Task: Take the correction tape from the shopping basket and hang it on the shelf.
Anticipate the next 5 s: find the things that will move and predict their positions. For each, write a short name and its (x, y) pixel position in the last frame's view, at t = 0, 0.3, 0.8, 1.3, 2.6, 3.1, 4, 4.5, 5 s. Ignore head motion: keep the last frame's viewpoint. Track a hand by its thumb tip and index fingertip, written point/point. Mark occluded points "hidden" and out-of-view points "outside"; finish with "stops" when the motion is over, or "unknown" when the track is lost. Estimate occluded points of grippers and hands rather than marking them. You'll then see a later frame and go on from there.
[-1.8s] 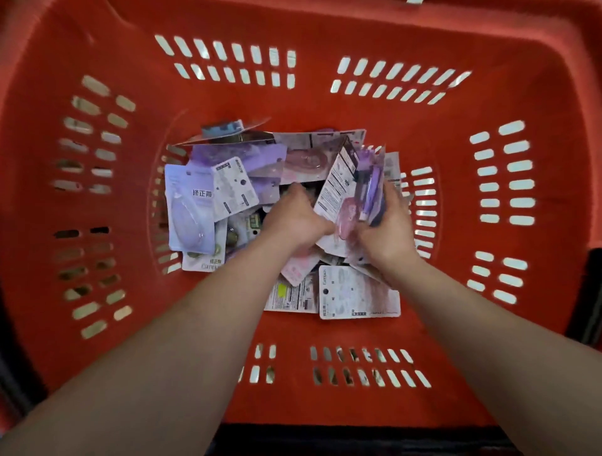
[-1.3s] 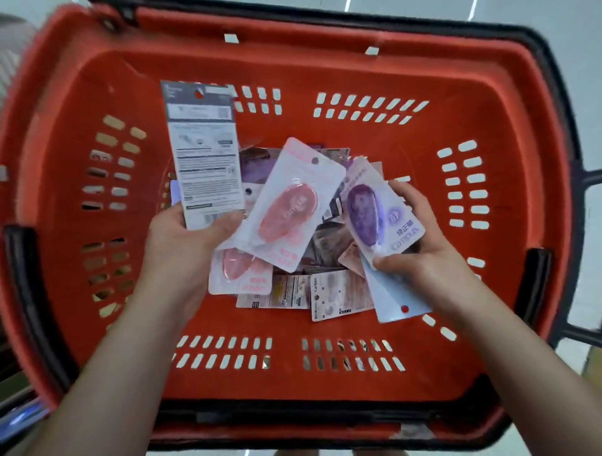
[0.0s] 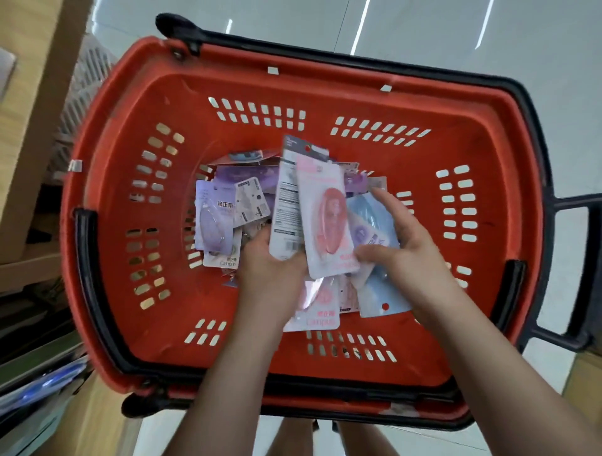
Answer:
long purple correction tape pack: (287, 202) (329, 202) (345, 228) (309, 249) hidden hidden hidden hidden hidden
long purple correction tape pack: hidden hidden (396, 229) (376, 211) hidden hidden hidden hidden hidden
long blue correction tape pack: (378, 259) (364, 275) (351, 234) (338, 191) hidden hidden hidden hidden hidden
pink Campus correction tape pack: (313, 301) (329, 285) (359, 255) (343, 339) hidden hidden hidden hidden hidden
pink Campus correction tape pack: (327, 218) (355, 203) (444, 193) (425, 165) hidden hidden hidden hidden hidden
left hand: (317, 246)/(311, 226) (335, 249)/(326, 207) (384, 270)/(354, 202) (332, 260)/(310, 229) unknown
right hand: (355, 248)/(367, 186) (353, 197)/(326, 195) (363, 222)/(358, 207) (341, 199)/(360, 169) unknown

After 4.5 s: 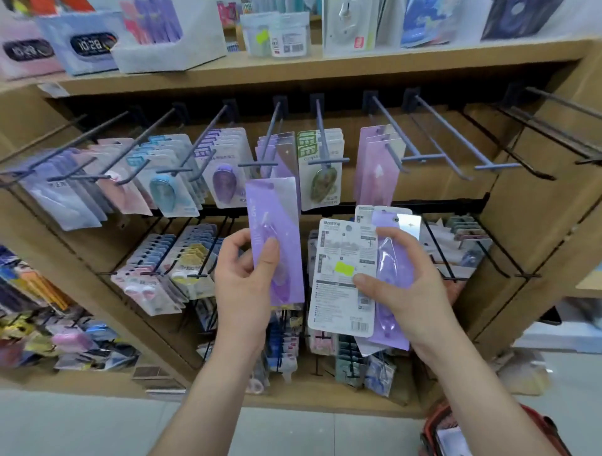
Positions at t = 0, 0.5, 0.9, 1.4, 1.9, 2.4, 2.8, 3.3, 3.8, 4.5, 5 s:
long purple correction tape pack: (276, 241) (269, 228) (277, 203) (279, 195) stops
long purple correction tape pack: (393, 277) (364, 266) (366, 263) (362, 274) (380, 298) (378, 282) (400, 333) (459, 344) (532, 334) (559, 350) (527, 368)
long blue correction tape pack: hidden hidden hidden (324, 260) (334, 239) (329, 251) (326, 262) (344, 287) (454, 270) (488, 247) (486, 241)
pink Campus correction tape pack: (344, 277) (319, 262) (320, 257) (295, 243) (350, 272) (329, 276) (363, 287) (420, 299) (494, 279) (526, 305) (484, 330)
pink Campus correction tape pack: (369, 214) (342, 205) (347, 202) (344, 244) (351, 230) (359, 216) (368, 222) hidden hidden hidden hidden
left hand: (274, 239)/(266, 236) (273, 239)/(256, 197) (272, 223)/(266, 200) (291, 261)/(295, 234) (309, 327)/(345, 262) (334, 273)/(322, 243) (316, 270)/(310, 247) (323, 275)/(335, 273) (427, 247)/(453, 242) (433, 215)/(446, 218) (468, 180)/(464, 176)
right hand: (355, 280)/(373, 239) (329, 265)/(348, 226) (330, 260)/(351, 222) (348, 252)/(353, 225) (367, 251)/(361, 244) (355, 262)/(352, 256) (357, 279)/(358, 259) (423, 291)/(409, 270) (488, 258)/(485, 242) (529, 294)/(523, 273) (480, 317)/(471, 297)

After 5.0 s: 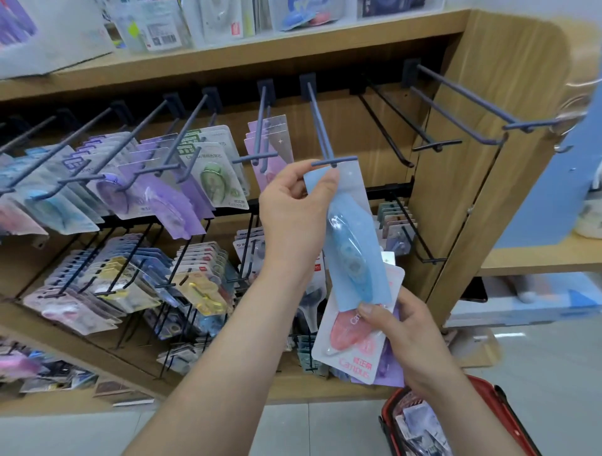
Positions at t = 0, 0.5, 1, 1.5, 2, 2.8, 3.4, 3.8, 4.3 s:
long purple correction tape pack: (390, 365) (378, 367) (410, 352) (382, 304) (347, 289) (276, 284) (272, 281) (275, 280) (235, 267)
long blue correction tape pack: (348, 237) (344, 232) (327, 186) stops
pink Campus correction tape pack: (356, 329) (347, 322) (384, 297) (338, 288) (304, 288) (267, 347) (236, 271) (224, 255) (261, 263)
pink Campus correction tape pack: hidden hidden hidden hidden (385, 259) (309, 281) (310, 280) (308, 267) (276, 296)
left hand: (331, 173)/(328, 169) (348, 252)/(321, 217) (325, 197)/(312, 189) (347, 278)/(338, 273) (349, 298)/(351, 290) (297, 286)/(305, 294) (260, 270)/(282, 293) (254, 270)/(272, 268) (215, 255)/(226, 255)
right hand: (346, 317)/(351, 294) (352, 302)/(345, 283) (383, 293)/(383, 275) (368, 271)/(394, 220) (348, 280)/(365, 243) (334, 283)/(300, 272) (294, 278)/(329, 218) (272, 293)/(266, 288) (248, 274)/(244, 275)

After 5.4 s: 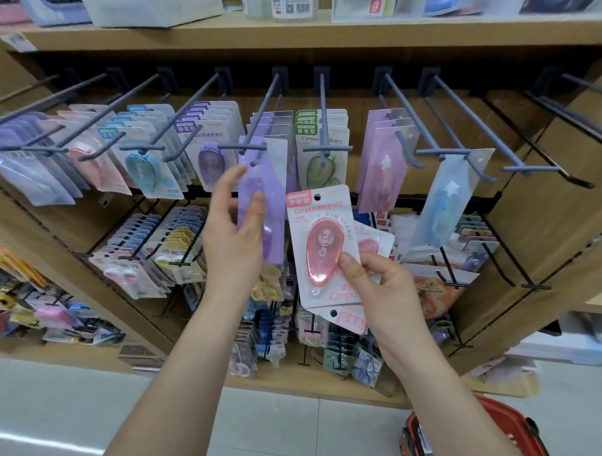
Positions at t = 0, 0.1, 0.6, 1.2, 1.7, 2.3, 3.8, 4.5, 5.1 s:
long purple correction tape pack: (262, 199) (266, 190) (268, 185) stops
pink Campus correction tape pack: (325, 247) (323, 247) (316, 271) (206, 375) (52, 381) (46, 314) (4, 244) outside (31, 191)
pink Campus correction tape pack: (367, 273) (365, 272) (369, 283) (293, 341) (90, 356) (60, 258) (12, 185) outside outside
left hand: (259, 190)/(247, 167) (262, 187)/(253, 164) (303, 234)/(294, 223) (171, 334)/(178, 337) (43, 334)/(61, 324) (49, 275)/(50, 276) (21, 210)/(10, 210) outside (10, 149)/outside
right hand: (343, 255)/(329, 259) (340, 255)/(328, 261) (343, 271)/(338, 287) (283, 339)/(274, 275) (109, 338)/(106, 303) (100, 241)/(87, 235) (48, 163)/(39, 171) (41, 218)/(56, 223) (52, 221)/(49, 236)

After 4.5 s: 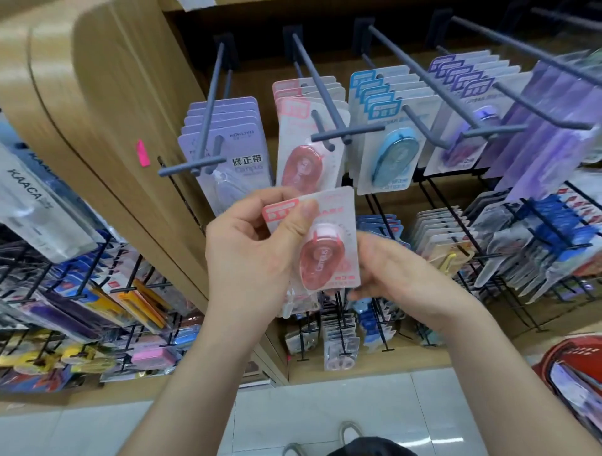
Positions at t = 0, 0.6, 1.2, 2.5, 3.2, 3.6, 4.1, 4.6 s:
pink Campus correction tape pack: (318, 243) (334, 205) (330, 200) (326, 179) hidden hidden hidden hidden
left hand: (314, 204)/(309, 199) (333, 146)/(328, 138) (309, 176)/(315, 174) (430, 384)/(446, 392) outside outside outside outside
right hand: (352, 242)/(317, 245) (344, 243)/(326, 264) (345, 230)/(327, 255) outside outside outside outside outside

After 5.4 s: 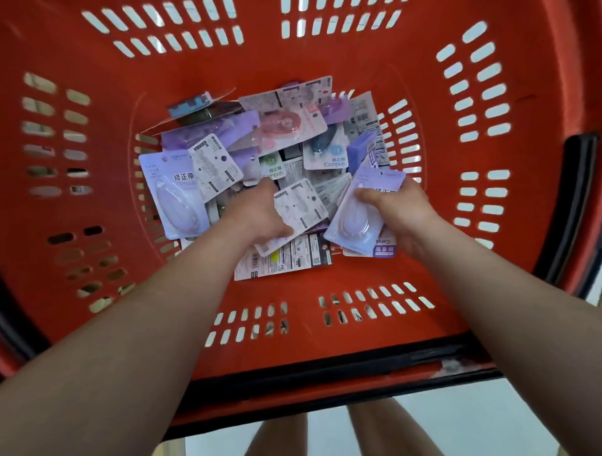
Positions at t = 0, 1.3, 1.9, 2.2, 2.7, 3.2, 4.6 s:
lavender correction tape pack: (364, 209) (345, 152) (340, 153) (369, 76) hidden hidden hidden
purple Campus correction tape pack: (292, 214) (290, 205) (284, 222) (279, 207) hidden hidden hidden
long white-backed correction tape pack: hidden (320, 230) (306, 201) (315, 169) hidden hidden hidden
lavender correction tape pack: (175, 193) (175, 193) (163, 177) (201, 173) hidden hidden hidden
left hand: (291, 232)/(271, 197) (229, 209)/(249, 195) (201, 202)/(153, 167) (239, 189)/(208, 141) unknown
right hand: (352, 191)/(374, 175) (302, 152)/(293, 178) (270, 210)/(280, 171) (259, 180)/(319, 70) unknown

